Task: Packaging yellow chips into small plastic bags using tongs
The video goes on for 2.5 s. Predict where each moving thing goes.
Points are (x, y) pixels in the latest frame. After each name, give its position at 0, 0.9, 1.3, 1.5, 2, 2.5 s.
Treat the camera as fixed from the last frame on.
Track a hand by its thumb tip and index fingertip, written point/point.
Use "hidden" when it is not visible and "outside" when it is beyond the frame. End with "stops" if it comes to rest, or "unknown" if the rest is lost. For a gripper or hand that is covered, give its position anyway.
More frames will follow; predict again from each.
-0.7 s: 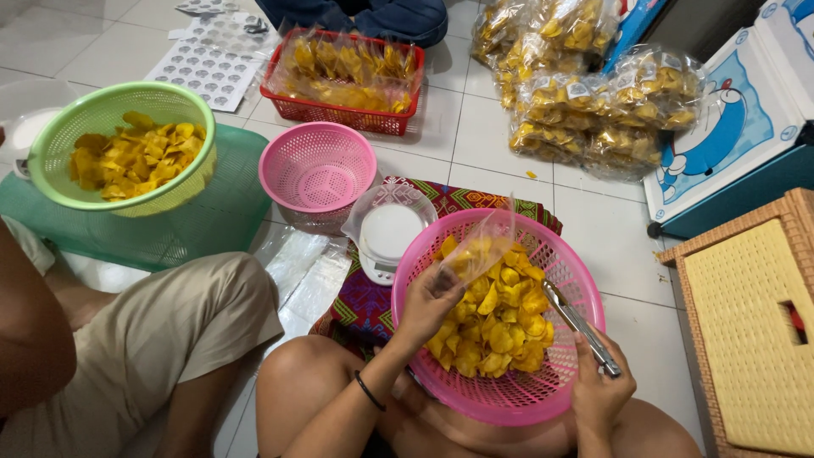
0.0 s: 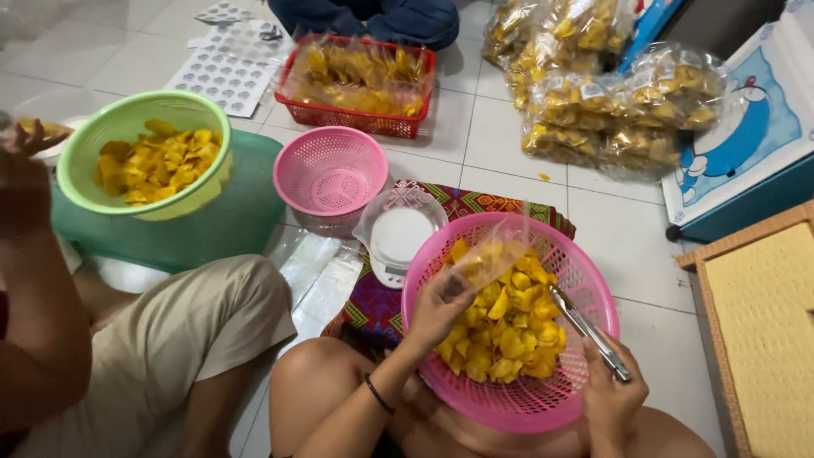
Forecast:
metal tongs: (591, 333) (682, 387) (663, 371) (646, 367) (675, 383) (696, 390)
small clear plastic bag: (491, 254) (509, 272) (510, 280) (511, 293) (525, 324) (531, 332)
yellow chip: hidden (583, 269) (571, 270) (553, 286) (564, 334) (580, 343)
left hand: (476, 290)/(468, 293) (476, 295)/(457, 300) (478, 297)/(466, 286) (478, 304)/(471, 289) (495, 325)/(492, 302) (496, 331)/(492, 301)
right hand: (587, 344)/(599, 332) (688, 406)/(697, 377) (666, 385)/(683, 364) (658, 381)/(647, 363) (688, 384)/(682, 379) (714, 391)/(714, 408)

